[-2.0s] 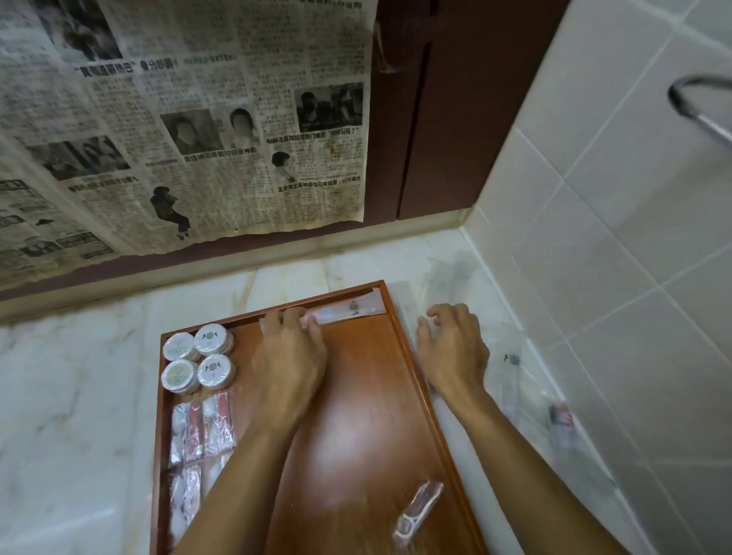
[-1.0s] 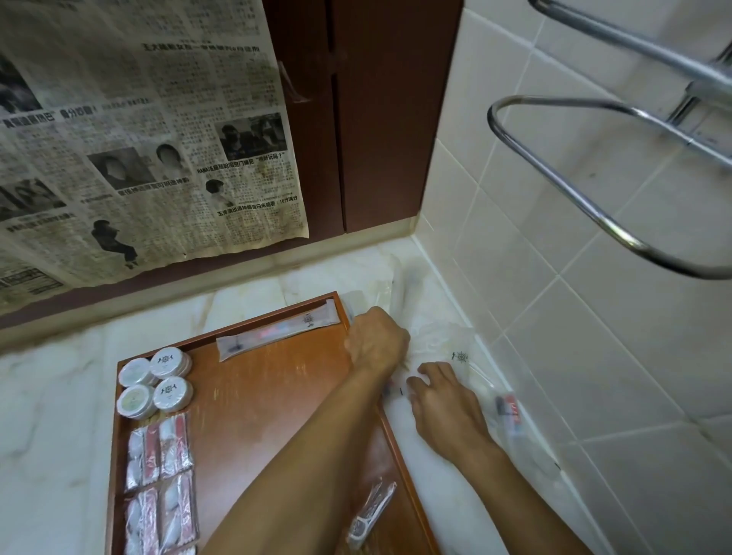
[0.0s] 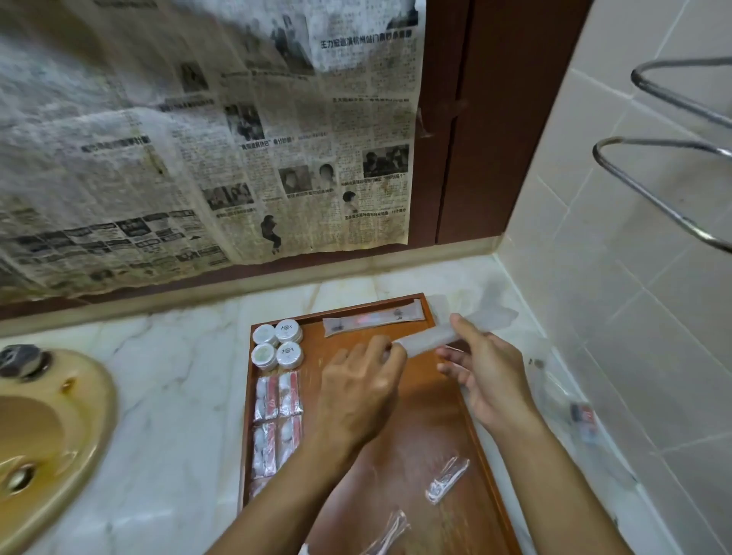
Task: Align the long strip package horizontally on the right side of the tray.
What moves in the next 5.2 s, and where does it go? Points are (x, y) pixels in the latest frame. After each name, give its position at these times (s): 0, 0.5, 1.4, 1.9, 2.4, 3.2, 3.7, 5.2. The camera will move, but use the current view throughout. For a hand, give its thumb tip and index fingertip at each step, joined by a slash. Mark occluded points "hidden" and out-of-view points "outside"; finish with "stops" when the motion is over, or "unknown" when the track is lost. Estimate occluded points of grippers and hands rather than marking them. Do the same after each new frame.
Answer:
frosted toothbrush packet: (444, 334) (401, 361) (379, 376) (379, 387) (378, 388) (376, 393) (373, 403) (378, 398)
left hand: (383, 349)/(387, 356) (339, 382)/(331, 371) (338, 382)/(341, 396) (326, 388)/(332, 396) (327, 397)/(325, 398) (319, 386)/(322, 396) (309, 388)/(316, 405) (308, 398)/(317, 403)
right hand: (449, 315)/(445, 326) (442, 347)/(436, 345) (429, 360)/(426, 365) (427, 368)/(426, 371) (422, 374)/(423, 376) (426, 382)/(430, 385) (429, 380)/(431, 390) (440, 380)/(437, 382)

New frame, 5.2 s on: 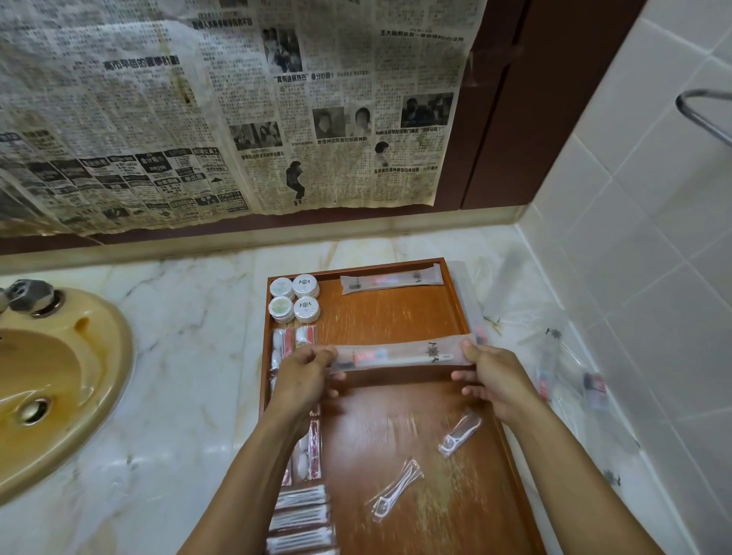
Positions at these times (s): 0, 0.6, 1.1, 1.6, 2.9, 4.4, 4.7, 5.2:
frosted toothbrush packet: (400, 354) (397, 301) stops
frosted toothbrush packet: (468, 301) (468, 301) (468, 301) (468, 301) (445, 305) (407, 350) (407, 345) (416, 342)
left hand: (330, 350)/(339, 355) (341, 307)/(347, 311) (342, 298)/(353, 302) (345, 297)/(356, 306) (478, 301)/(469, 302) (413, 339)/(398, 340) (396, 322)/(398, 358) (372, 365)/(375, 374)
right hand: (462, 341)/(459, 343) (456, 285)/(450, 293) (449, 289)/(451, 292) (443, 288)/(457, 283) (528, 366)/(524, 349) (446, 295)/(442, 301) (451, 307)/(449, 309) (459, 324)/(455, 323)

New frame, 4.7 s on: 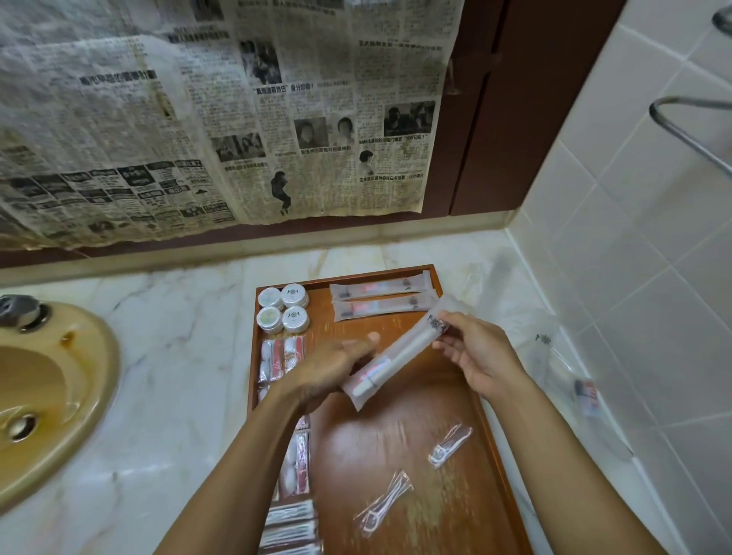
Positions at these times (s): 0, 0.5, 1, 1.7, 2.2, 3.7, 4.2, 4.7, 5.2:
frosted toothbrush packet: (400, 352) (404, 352) (403, 351) (406, 357) (404, 355) (405, 356) (407, 366) (408, 364) (406, 373)
left hand: (381, 332)/(383, 370) (358, 377)/(362, 386) (357, 379)/(352, 380) (352, 370)/(356, 375) (355, 372)/(350, 374) (352, 362)/(358, 376) (346, 365)/(352, 383) (358, 376)/(362, 387) (369, 391)/(358, 393)
right hand: (437, 317)/(436, 318) (446, 334)/(442, 332) (441, 334)/(440, 340) (446, 346)/(446, 346) (446, 344)/(447, 351) (450, 333)/(448, 345) (454, 328)/(447, 347) (454, 341)/(450, 349) (446, 354)/(446, 362)

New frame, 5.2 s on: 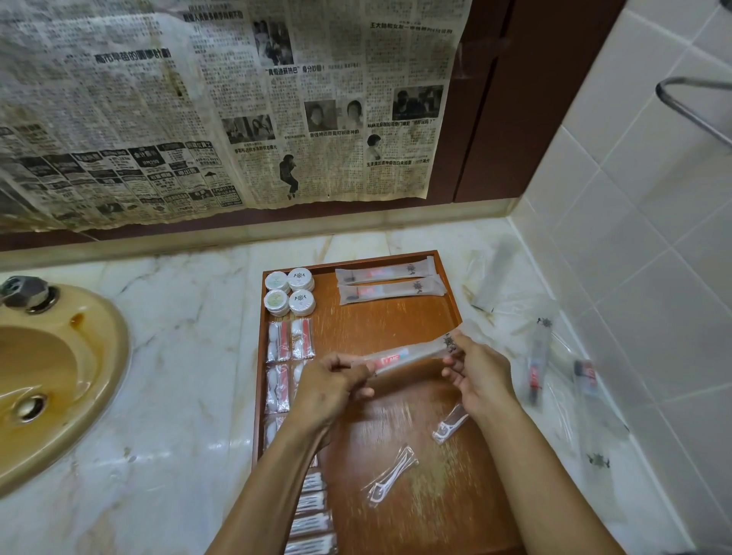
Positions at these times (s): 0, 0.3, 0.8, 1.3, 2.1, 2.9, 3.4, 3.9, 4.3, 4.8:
frosted toothbrush packet: (412, 352) (411, 351) (406, 350) (406, 352) (400, 349) (394, 310) stops
left hand: (377, 368)/(366, 370) (358, 351)/(365, 363) (347, 348)/(353, 360) (346, 355)/(349, 359) (333, 351)/(337, 354) (345, 317)/(346, 320) (347, 309)/(348, 318) (345, 311)/(344, 317) (337, 308)/(345, 320) (340, 305)/(347, 320)
right hand: (451, 333)/(451, 341) (450, 344)/(448, 346) (453, 341)/(457, 347) (463, 338)/(459, 350) (460, 340)/(456, 347) (452, 303)/(451, 309) stops

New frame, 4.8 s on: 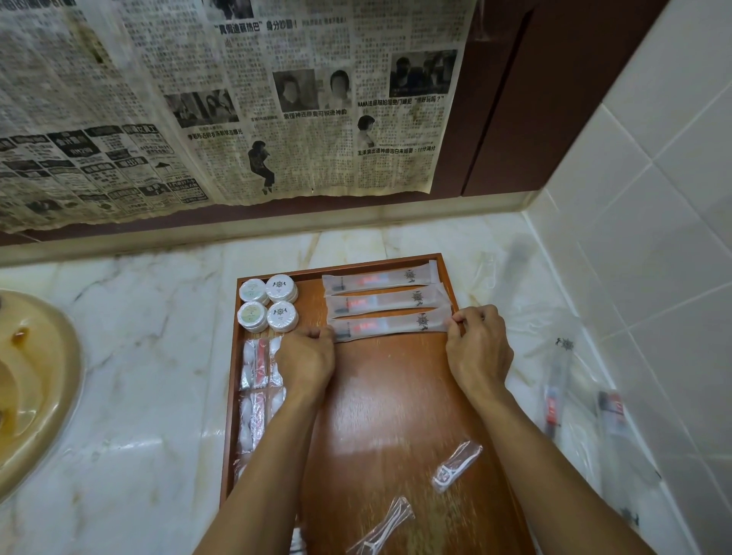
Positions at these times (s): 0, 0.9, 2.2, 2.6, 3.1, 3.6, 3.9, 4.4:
frosted toothbrush packet: (557, 382) (557, 382) (569, 374) (507, 382) (451, 373) (449, 383) (448, 384) (439, 396)
left hand: (327, 322)/(334, 339) (342, 310)/(344, 314) (576, 400)/(562, 398) (501, 402)/(491, 398) (337, 365)/(362, 386) (374, 393)/(380, 400) (366, 386)/(371, 410) (360, 387)/(361, 409)
right hand: (454, 322)/(457, 322) (483, 333)/(491, 325) (622, 400)/(616, 393) (535, 338)/(531, 352) (517, 340)/(514, 342) (504, 355)/(503, 356) (505, 362)/(506, 356) (507, 378)/(505, 379)

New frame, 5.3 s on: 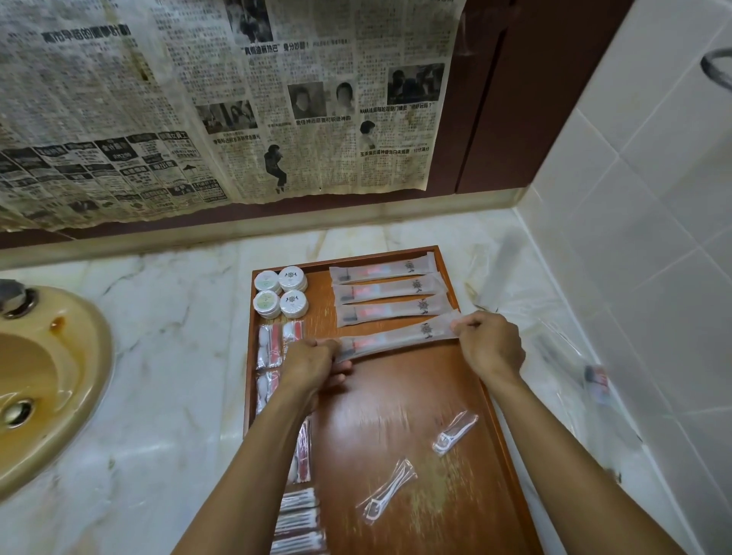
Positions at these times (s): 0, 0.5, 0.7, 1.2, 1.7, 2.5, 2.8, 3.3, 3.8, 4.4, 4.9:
frosted toothbrush packet: (397, 336) (398, 328) (398, 328) (399, 328) (398, 328) (403, 330) (421, 340) stops
frosted toothbrush packet: (603, 418) (603, 418) (603, 418) (603, 418) (603, 418) (603, 418) (603, 418) (620, 418) (625, 413) (510, 383) (445, 389)
left hand: (339, 343)/(339, 346) (338, 326)/(342, 342) (338, 324)/(341, 333) (334, 324)/(337, 335) (334, 326)/(336, 333) (328, 326)/(328, 331) (380, 317)/(376, 319) (489, 367)/(480, 365) (486, 359)/(479, 355) (453, 321)/(454, 335) (388, 347)/(393, 354)
right hand: (464, 321)/(457, 325) (461, 321)/(464, 329) (459, 324)/(466, 330) (456, 325)/(464, 330) (455, 326)/(465, 331) (454, 327)/(468, 330) (536, 375)/(542, 372) (602, 428)/(620, 436) (599, 422)/(599, 434) (491, 395)/(494, 393) (447, 385)/(444, 376)

